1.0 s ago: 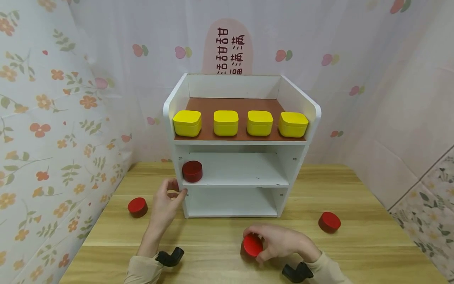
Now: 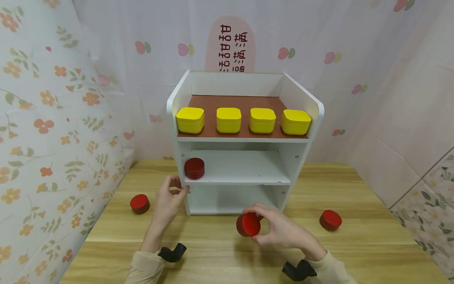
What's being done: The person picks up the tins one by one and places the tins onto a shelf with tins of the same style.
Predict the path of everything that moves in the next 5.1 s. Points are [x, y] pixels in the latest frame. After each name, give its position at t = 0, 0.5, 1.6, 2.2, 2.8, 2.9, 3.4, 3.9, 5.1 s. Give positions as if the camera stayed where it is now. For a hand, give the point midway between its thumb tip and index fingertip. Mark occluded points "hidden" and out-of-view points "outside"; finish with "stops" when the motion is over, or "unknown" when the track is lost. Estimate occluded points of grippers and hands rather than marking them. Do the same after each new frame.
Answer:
round red tin: [248, 225] [243, 199] [225, 166] [223, 167] stops
right hand: [250, 227] [243, 200] [224, 168] [222, 166] [220, 167] [220, 167] [218, 165] [229, 160] [304, 184]

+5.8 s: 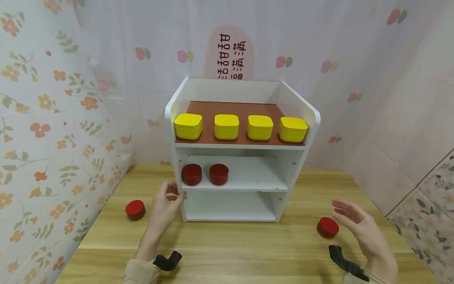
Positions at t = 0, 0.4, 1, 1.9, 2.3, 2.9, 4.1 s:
round red tin: [328, 228] [328, 228] [327, 228] [328, 227] [330, 221] [330, 210] [328, 197]
right hand: [338, 208] [333, 215] [330, 223] [329, 222] [330, 219] [329, 207] [325, 194]

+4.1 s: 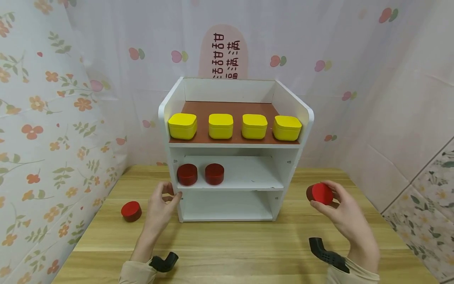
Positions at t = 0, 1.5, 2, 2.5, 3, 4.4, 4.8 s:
round red tin: [319, 194] [265, 189] [254, 181] [244, 173] stops
right hand: [321, 192] [265, 190] [252, 181] [242, 173] [240, 171] [244, 167] [260, 169]

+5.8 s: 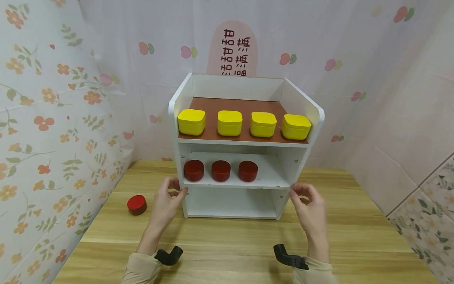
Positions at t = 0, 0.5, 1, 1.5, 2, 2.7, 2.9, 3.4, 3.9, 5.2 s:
left hand: [185, 187] [185, 187] [185, 188] [185, 187] [186, 187] [183, 192] [176, 195] [150, 198] [142, 195] [141, 204]
right hand: [295, 191] [295, 195] [290, 196] stops

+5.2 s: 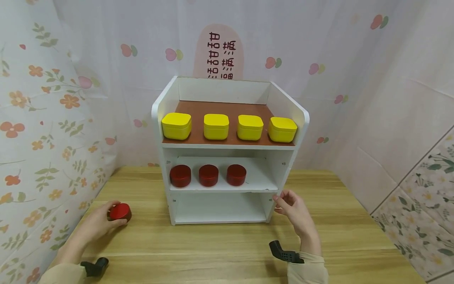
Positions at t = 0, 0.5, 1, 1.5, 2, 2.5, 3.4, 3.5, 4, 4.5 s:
round red tin: [120, 213] [121, 213] [129, 211] [145, 209] [167, 206] [204, 193] [255, 172] [258, 170] [264, 171] [265, 174]
left hand: [124, 213] [126, 213] [134, 211] [150, 209] [172, 207] [209, 195] [261, 174] [263, 172] [270, 173] [271, 175]

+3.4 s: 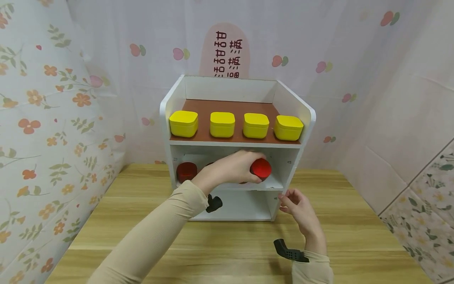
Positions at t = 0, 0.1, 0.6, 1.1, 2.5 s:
round red tin: [260, 170] [263, 168] [270, 170] [271, 173] [271, 174]
left hand: [267, 172] [269, 170] [276, 171] [276, 173] [281, 174]

